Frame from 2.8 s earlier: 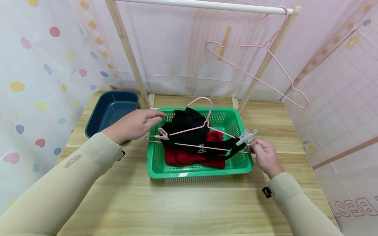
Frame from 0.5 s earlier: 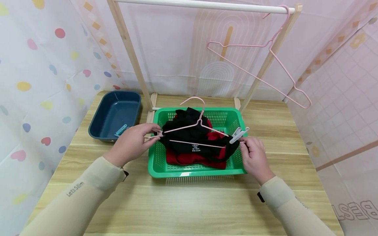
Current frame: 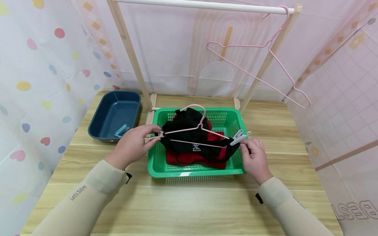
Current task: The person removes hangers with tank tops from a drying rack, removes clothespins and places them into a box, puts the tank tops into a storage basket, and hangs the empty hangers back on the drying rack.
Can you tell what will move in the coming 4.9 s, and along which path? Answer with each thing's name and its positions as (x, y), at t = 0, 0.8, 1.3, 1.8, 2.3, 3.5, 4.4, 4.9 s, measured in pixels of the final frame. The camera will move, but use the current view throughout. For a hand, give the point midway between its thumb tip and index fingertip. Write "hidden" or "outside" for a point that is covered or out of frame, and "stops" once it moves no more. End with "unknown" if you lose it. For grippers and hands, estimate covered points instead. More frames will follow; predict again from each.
pink clothespin: (158, 135) (159, 135) (159, 134) (158, 134) (155, 133) (142, 130) (121, 122) (113, 124)
left hand: (153, 135) (152, 135) (152, 134) (151, 133) (148, 132) (136, 128) (115, 122) (108, 122)

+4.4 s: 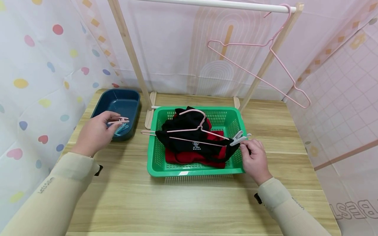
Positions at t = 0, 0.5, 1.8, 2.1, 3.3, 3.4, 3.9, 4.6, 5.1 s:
pink clothespin: (120, 121) (112, 122) (110, 126) (111, 127) stops
left hand: (114, 120) (107, 121) (103, 125) (104, 126) (104, 129) (103, 129) (105, 131) (102, 127) (101, 127)

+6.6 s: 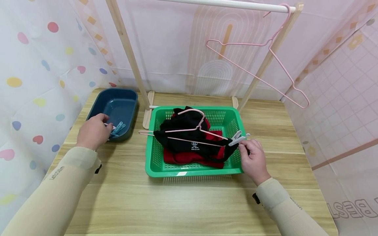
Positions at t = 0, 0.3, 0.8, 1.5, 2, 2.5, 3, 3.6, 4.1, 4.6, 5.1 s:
pink wire hanger: (198, 129) (199, 129) (197, 127) (194, 125) stops
left hand: (103, 122) (108, 119) (128, 120) (169, 144) (206, 143) (222, 137) (224, 134) (227, 136) (228, 137) (227, 139) (227, 140)
right hand: (230, 145) (230, 144) (229, 142) (226, 140) (223, 140) stops

